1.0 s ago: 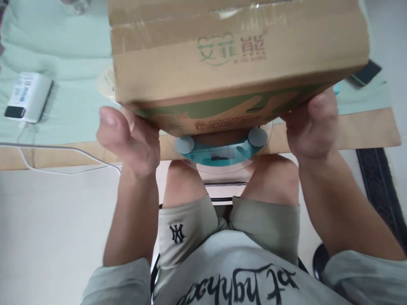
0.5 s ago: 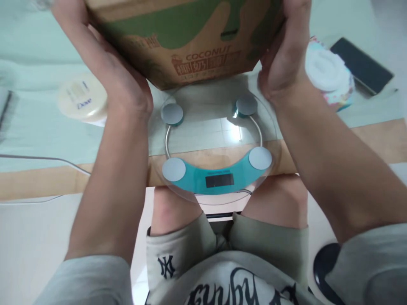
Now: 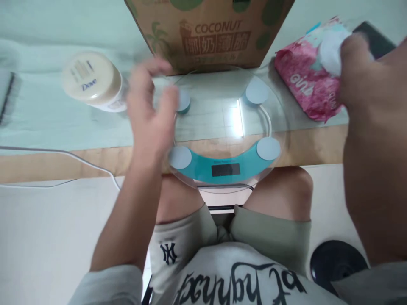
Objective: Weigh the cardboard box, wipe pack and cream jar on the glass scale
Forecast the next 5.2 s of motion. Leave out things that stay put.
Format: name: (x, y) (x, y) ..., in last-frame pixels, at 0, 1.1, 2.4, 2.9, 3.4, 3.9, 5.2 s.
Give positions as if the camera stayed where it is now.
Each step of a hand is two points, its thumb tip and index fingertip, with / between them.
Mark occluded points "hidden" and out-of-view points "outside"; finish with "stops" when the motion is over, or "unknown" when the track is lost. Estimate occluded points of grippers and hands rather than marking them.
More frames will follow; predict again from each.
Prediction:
pink wet wipe pack: (315, 72) (227, 118) (229, 113) (350, 91) (356, 96) stops
Dove cream jar: (95, 82) (95, 82) (95, 82) (95, 82) (100, 88) (219, 127) (85, 83)
left hand: (193, 90)/(173, 76) (203, 128)/(205, 87) (113, 125)/(97, 89) (83, 71)/(14, 49) (120, 91)/(45, 58) (220, 148)/(179, 64) (118, 106)/(12, 61)
right hand: (325, 56)/outside (265, 101)/(241, 84) (232, 130)/(226, 65) (318, 92)/outside (218, 148)/(220, 110) (217, 156)/(229, 85) (222, 144)/(233, 83)

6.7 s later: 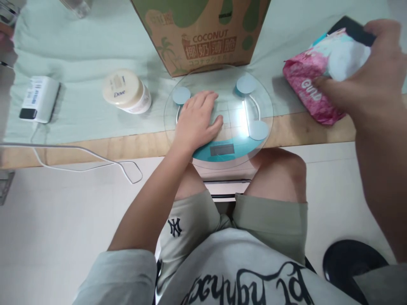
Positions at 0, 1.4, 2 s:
left hand: (221, 119)/(220, 96) (215, 116)/(213, 85) (198, 97)/(203, 76)

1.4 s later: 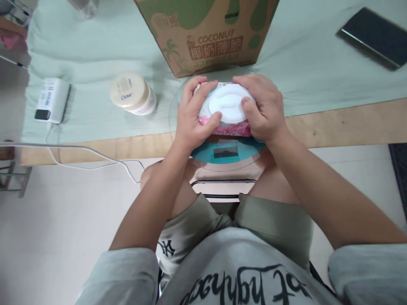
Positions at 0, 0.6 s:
left hand: (220, 119)/(218, 85) (203, 100)/(208, 77)

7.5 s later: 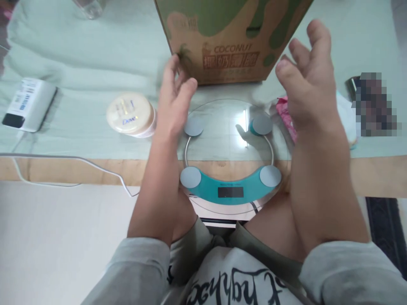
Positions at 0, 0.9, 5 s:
pink wet wipe pack: (315, 123) (333, 113) hidden
left hand: (193, 76)/(181, 56) (199, 107)/(195, 105) (151, 205)/(111, 107)

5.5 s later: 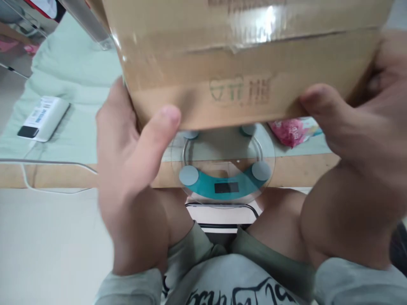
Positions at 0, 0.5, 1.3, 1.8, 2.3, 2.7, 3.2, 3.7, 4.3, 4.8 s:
brown and green cardboard box: (245, 59) (219, 49) (217, 74) stops
pink wet wipe pack: (294, 131) (294, 131) (283, 109) (248, 112) (223, 148) (223, 147) (223, 144) (290, 115) (294, 117) (294, 117)
Dove cream jar: (139, 123) (139, 123) (139, 123) (139, 123) (139, 123) (139, 123) (139, 123) (143, 123) (234, 137) (231, 140)
left hand: (175, 96)/(170, 84) (185, 87)/(168, 60) (188, 110)/(183, 121) (184, 103)/(180, 120) (220, 130)/(221, 131) (220, 130)/(222, 127) (122, 92)/(126, 108) (163, 127)/(133, 108) (249, 166)/(240, 113) (170, 108)/(171, 110)
right hand: (295, 90)/(304, 67) (249, 73)/(263, 46) (270, 104)/(298, 76) (245, 139)/(251, 75) (231, 137)/(219, 129) (230, 136)/(220, 124) (226, 153)/(217, 119) (274, 119)/(310, 84) (251, 130)/(242, 119) (242, 132)/(237, 130)

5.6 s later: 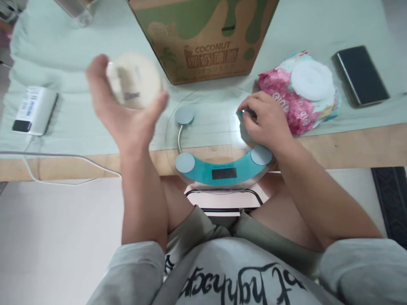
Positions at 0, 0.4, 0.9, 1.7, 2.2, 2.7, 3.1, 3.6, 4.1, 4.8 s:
pink wet wipe pack: (300, 91) (300, 91) (297, 89) (220, 133) (219, 133) (319, 74) (305, 95) stops
Dove cream jar: (135, 83) (127, 99) (127, 99) (127, 99) (127, 99) (127, 99) (128, 99) (231, 127) (229, 127) (121, 93)
left hand: (165, 102)/(104, 59) (147, 100)/(70, 59) (205, 121)/(208, 110) (207, 110)/(210, 101) (204, 106)/(206, 102) (107, 100)/(98, 87) (148, 107)/(102, 79) (248, 163)/(237, 103) (171, 95)/(181, 111) (150, 96)/(94, 77)
right hand: (245, 115)/(237, 112) (261, 102)/(257, 92) (285, 101)/(321, 58) (225, 142)/(217, 105) (220, 148)/(214, 110) (294, 84)/(348, 36) (240, 123)/(245, 89) (235, 123)/(231, 105) (237, 123)/(231, 112) (245, 120)/(233, 110)

